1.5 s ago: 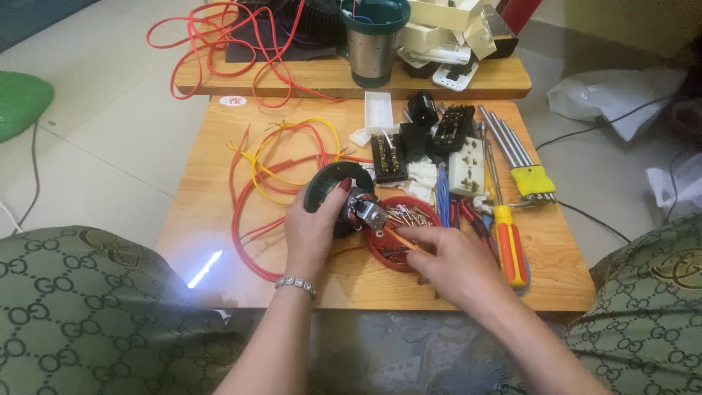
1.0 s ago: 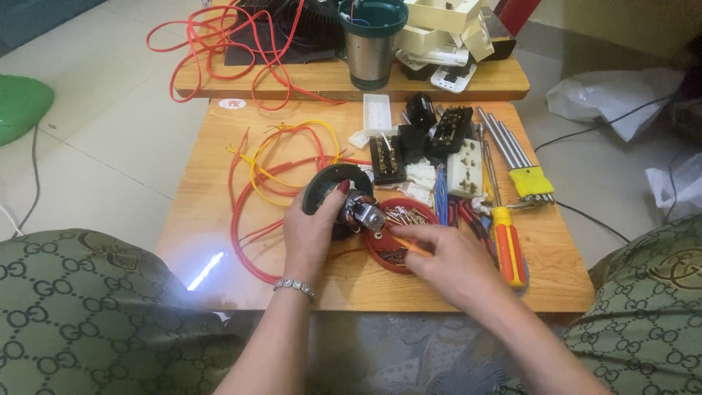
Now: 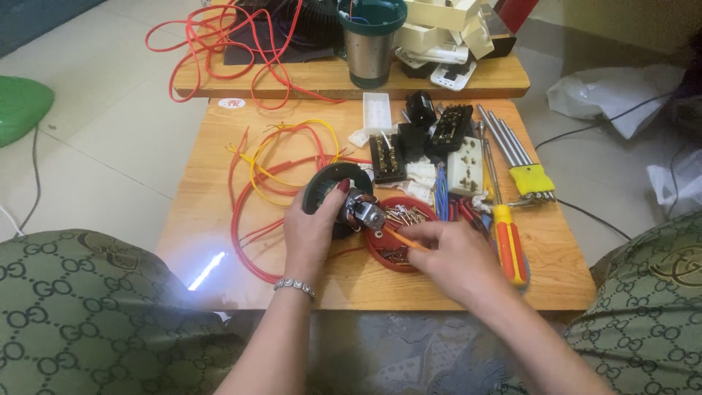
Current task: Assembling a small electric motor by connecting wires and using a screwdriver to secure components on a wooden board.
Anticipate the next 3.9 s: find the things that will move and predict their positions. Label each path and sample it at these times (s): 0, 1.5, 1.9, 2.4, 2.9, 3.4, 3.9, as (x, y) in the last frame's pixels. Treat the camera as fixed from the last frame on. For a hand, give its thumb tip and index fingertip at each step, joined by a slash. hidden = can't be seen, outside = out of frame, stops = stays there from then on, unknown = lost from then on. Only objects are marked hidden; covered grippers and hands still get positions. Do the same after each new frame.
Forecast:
small orange screwdriver: (408, 241) (404, 236) (406, 237) (403, 237) (405, 231) (393, 212) (388, 203)
right hand: (413, 260)/(404, 237) (421, 249)/(403, 235) (411, 254)/(407, 240) (416, 252)/(407, 235) (419, 243)/(404, 229) (388, 223)/(379, 207) (387, 220)/(374, 206)

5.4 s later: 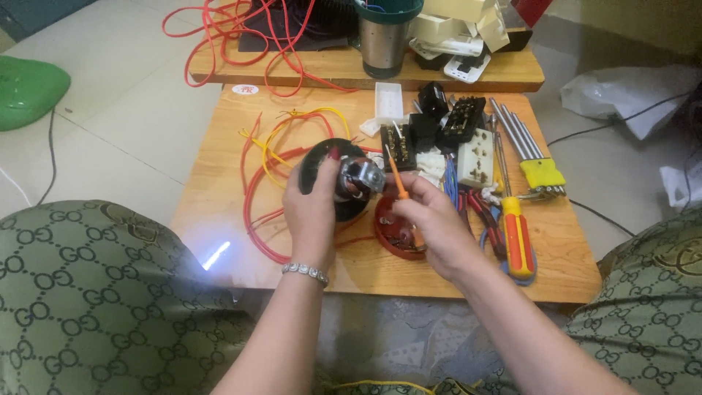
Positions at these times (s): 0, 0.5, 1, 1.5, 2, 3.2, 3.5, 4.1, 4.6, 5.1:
dark green round plastic housing: (331, 173) (360, 168) (362, 168) (366, 168) (363, 168) (370, 162) (369, 161) stops
small electric motor: (360, 177) (383, 192) (384, 195) (388, 197) (388, 199) (392, 195) (391, 193) stops
small orange screwdriver: (399, 184) (417, 186) (416, 187) (416, 188) (416, 190) (422, 187) (421, 185) (420, 186) (420, 186) (414, 185)
left hand: (340, 151)/(321, 152) (399, 179)/(355, 142) (372, 154)/(362, 139) (387, 166)/(363, 145) (382, 163)/(360, 152) (391, 170)/(363, 145) (386, 168)/(361, 148) (383, 169)/(357, 149) (386, 168)/(355, 149) (388, 167)/(360, 142)
right hand: (392, 207)/(386, 181) (375, 189)/(384, 181) (381, 197)/(389, 175) (379, 203)/(386, 178) (375, 205)/(383, 177) (390, 191)/(390, 178) (390, 191)/(390, 177) (386, 191)/(386, 178) (386, 191)/(386, 179) (381, 187)/(381, 183)

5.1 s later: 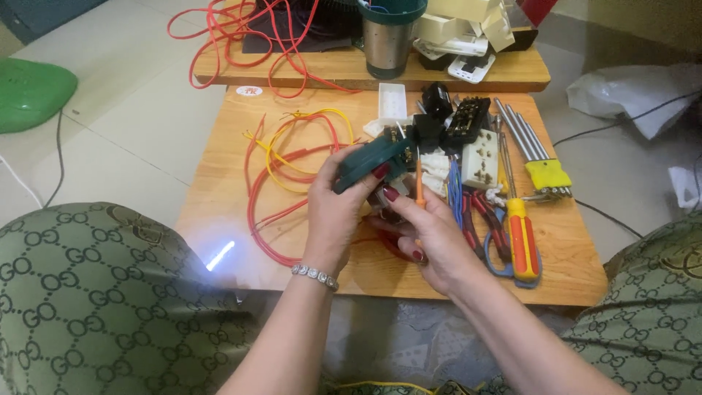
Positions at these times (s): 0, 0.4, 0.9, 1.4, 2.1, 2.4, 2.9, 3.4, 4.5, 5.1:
dark green round plastic housing: (369, 162) (369, 160) (367, 155) (367, 156) (332, 147) (325, 151) (261, 146) (307, 138) (316, 147) (316, 147)
small electric motor: (391, 196) (391, 196) (390, 193) (389, 194) (392, 188) (400, 180) (419, 173) (423, 165) (431, 168) (430, 179)
small orange screwdriver: (419, 187) (419, 186) (421, 184) (420, 184) (426, 187) (442, 183) (460, 176) (463, 172) (476, 173) (481, 179)
left hand: (393, 169)/(364, 143) (393, 167)/(364, 142) (378, 161)/(357, 144) (378, 164)/(356, 146) (315, 136)/(315, 148) (289, 140)/(320, 152) (260, 138)/(247, 154) (307, 148)/(285, 135) (338, 150)/(338, 147) (406, 181)/(408, 197)
right hand: (386, 189)/(386, 184) (387, 189)/(385, 183) (386, 189)/(387, 179) (384, 187)/(384, 183) (401, 188)/(395, 186) (415, 176)/(403, 182) (440, 160)/(419, 177) (456, 148)/(419, 172) (467, 148)/(432, 175) (463, 154)/(429, 182)

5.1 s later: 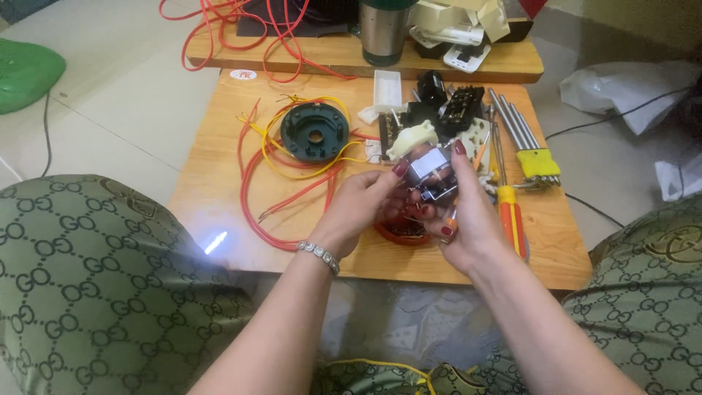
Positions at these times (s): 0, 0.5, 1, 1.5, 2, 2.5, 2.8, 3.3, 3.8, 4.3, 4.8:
small electric motor: (427, 166) (436, 168) (425, 169) (380, 180) (380, 189) (340, 179) (342, 179) stops
small orange screwdriver: (476, 165) (485, 164) (474, 165) (432, 159) (434, 162) (432, 181) (442, 185) (451, 172) (426, 187) stops
left hand: (403, 168)/(405, 185) (384, 207)/(383, 194) (373, 173)/(377, 166) (377, 139)/(364, 145) (387, 151)/(379, 164) (334, 139)/(338, 158) (331, 142)/(334, 161) (328, 142)/(331, 162) (330, 145)/(334, 165) stops
right hand: (459, 140)/(425, 168) (464, 149)/(436, 174) (451, 144)/(427, 176) (412, 155)/(408, 179) (414, 161)/(406, 191) (413, 198)/(410, 194) (433, 209)/(431, 206) (429, 200)/(435, 196) (409, 206)/(411, 203) (402, 202)/(403, 196) (414, 208)/(414, 198)

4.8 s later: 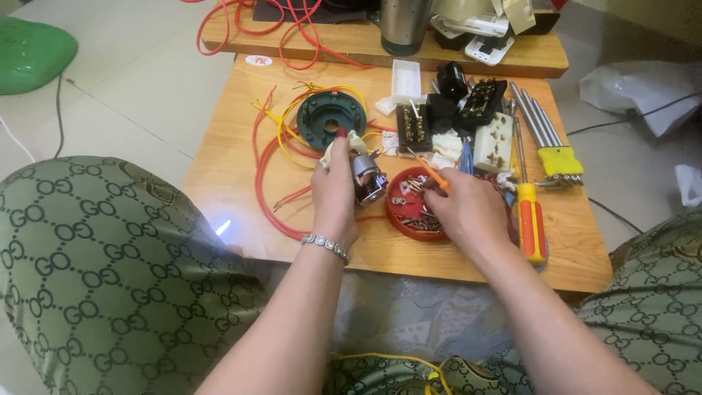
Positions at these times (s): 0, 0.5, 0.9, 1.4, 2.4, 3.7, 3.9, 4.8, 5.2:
small electric motor: (361, 167) (378, 168) (388, 167) (387, 149) (425, 171) (349, 167) (340, 165) (347, 152) (351, 150)
small orange screwdriver: (437, 178) (450, 164) (429, 175) (477, 152) (467, 152) (487, 157) (469, 173) (409, 177) (410, 183)
left hand: (350, 129)/(349, 152) (357, 130)/(364, 150) (375, 128)/(370, 135) (420, 160)/(384, 114) (423, 186)/(439, 141) (355, 142)/(354, 156) (346, 140)/(333, 157) (355, 129)/(344, 142) (369, 131)/(341, 141)
right hand: (427, 198)/(427, 188) (428, 173)/(422, 182) (388, 179)/(398, 181) (436, 159)/(432, 158) (423, 162)/(428, 151) (471, 180)/(467, 174) (456, 198)/(455, 192) (433, 197)/(415, 179) (427, 193)/(413, 178)

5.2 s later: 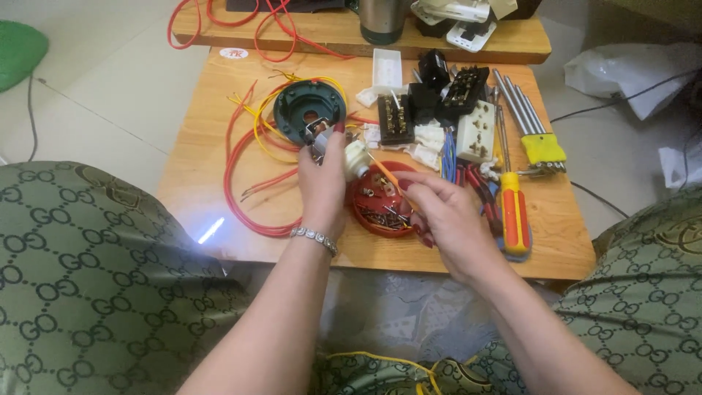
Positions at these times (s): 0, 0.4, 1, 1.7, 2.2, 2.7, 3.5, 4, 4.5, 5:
left hand: (350, 127)/(324, 138) (350, 121)/(317, 139) (358, 130)/(335, 139) (355, 132)/(336, 137) (358, 131)/(337, 136) (368, 126)/(333, 136) (364, 131)/(341, 135) stops
right hand: (410, 189)/(396, 173) (408, 185)/(396, 171) (405, 185)/(394, 173) (412, 193)/(397, 205) (410, 204)/(405, 179) (405, 201)/(401, 177) (412, 195)/(402, 177) (421, 195)/(406, 206) (417, 194)/(402, 200) (412, 202)/(406, 182)

